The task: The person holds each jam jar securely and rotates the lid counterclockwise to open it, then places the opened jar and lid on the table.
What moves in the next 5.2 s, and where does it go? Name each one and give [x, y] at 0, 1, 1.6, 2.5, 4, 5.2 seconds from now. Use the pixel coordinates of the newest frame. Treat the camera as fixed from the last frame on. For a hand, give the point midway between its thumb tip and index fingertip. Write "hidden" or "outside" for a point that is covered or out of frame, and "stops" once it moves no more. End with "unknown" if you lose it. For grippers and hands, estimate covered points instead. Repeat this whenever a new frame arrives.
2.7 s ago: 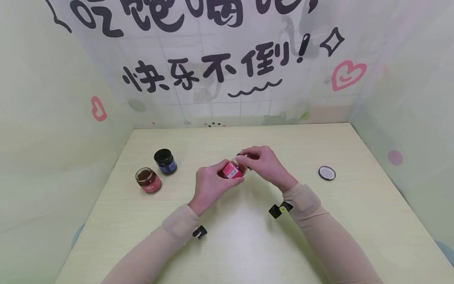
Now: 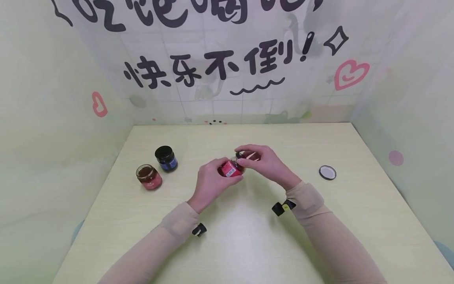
small jam jar with red label: [231, 168] [231, 170] [232, 172] [232, 172] [228, 173] [205, 172]
black lid of red-label jar: [243, 159] [244, 161] [245, 163] [245, 164] [245, 166] [261, 171]
left hand: [231, 169] [230, 172] [231, 174] [231, 173] [224, 176] [203, 174]
right hand: [230, 156] [230, 159] [232, 162] [232, 159] [233, 162] [257, 173]

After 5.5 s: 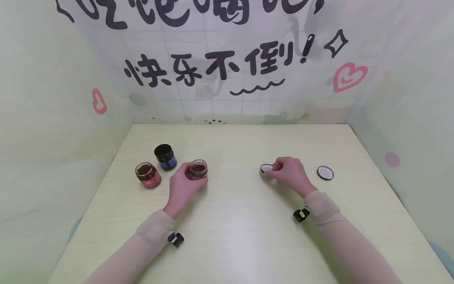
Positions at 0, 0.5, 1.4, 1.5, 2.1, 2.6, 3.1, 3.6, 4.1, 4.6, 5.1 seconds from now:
small jam jar with red label: [197, 170] [188, 170] [181, 169] [181, 169] [181, 168] [184, 168] stops
black lid of red-label jar: [267, 169] [285, 169] [300, 171] [301, 171] stops
wide open jam jar with red label: [148, 175] [148, 175] [148, 175] [148, 175] [148, 175] [148, 175] [148, 175] [140, 176] stops
left hand: [196, 172] [188, 171] [180, 170] [180, 170] [178, 168] [176, 166] [164, 166] [163, 166] [160, 159] [161, 157] [164, 157]
right hand: [263, 174] [277, 167] [292, 172] [293, 172] [295, 174] [293, 173] [290, 169] [289, 164] [285, 161] [278, 156] [270, 152]

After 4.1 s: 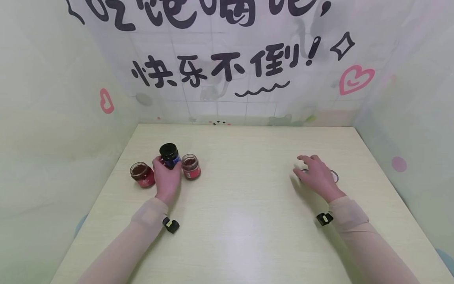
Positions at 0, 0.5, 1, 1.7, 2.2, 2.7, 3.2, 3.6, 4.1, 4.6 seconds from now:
dark jam jar with blue label: [171, 158] [171, 157] [171, 157] [172, 148] [173, 142] [182, 140] [194, 143] [207, 148] [219, 156] [226, 161]
black lid of blue-label jar: [168, 149] [169, 149] [170, 150] [171, 140] [173, 132] [182, 128] [195, 131] [210, 136] [225, 145] [234, 150]
left hand: [164, 159] [166, 157] [169, 157] [170, 147] [170, 140] [178, 137] [191, 141] [204, 148] [217, 156] [223, 160]
right hand: [290, 163] [282, 158] [275, 154] [270, 152] [267, 151] [264, 148] [261, 147] [257, 145] [250, 144] [244, 145]

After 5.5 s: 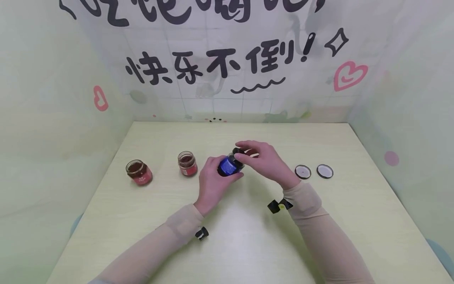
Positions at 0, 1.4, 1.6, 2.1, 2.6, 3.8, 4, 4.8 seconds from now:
dark jam jar with blue label: [231, 165] [232, 168] [232, 168] [232, 168] [232, 168] [234, 171] [233, 171] [234, 174]
black lid of blue-label jar: [240, 155] [244, 158] [243, 158] [243, 158] [243, 158] [244, 159] [244, 160] [245, 166]
left hand: [230, 166] [233, 172] [232, 173] [232, 172] [232, 171] [236, 172] [235, 173] [234, 176]
right hand: [229, 150] [228, 158] [228, 158] [228, 158] [229, 158] [231, 160] [231, 160] [231, 164]

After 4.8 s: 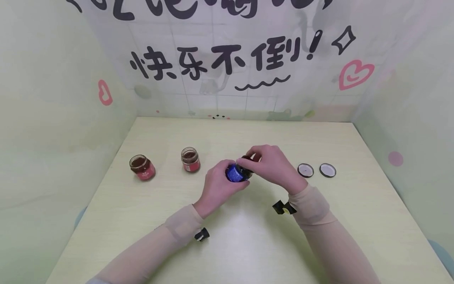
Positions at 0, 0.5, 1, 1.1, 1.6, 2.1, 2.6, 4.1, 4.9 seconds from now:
dark jam jar with blue label: [237, 172] [237, 173] [237, 173] [237, 173] [237, 173] [236, 173] [229, 171] [211, 171] [206, 172]
black lid of blue-label jar: [248, 163] [248, 163] [249, 164] [249, 165] [248, 164] [247, 164] [253, 164] [279, 166] [298, 154]
left hand: [237, 174] [236, 174] [236, 174] [236, 174] [235, 174] [234, 173] [228, 173] [211, 173] [205, 172]
right hand: [234, 162] [234, 163] [235, 164] [235, 164] [233, 162] [233, 166] [242, 163] [270, 163] [289, 154]

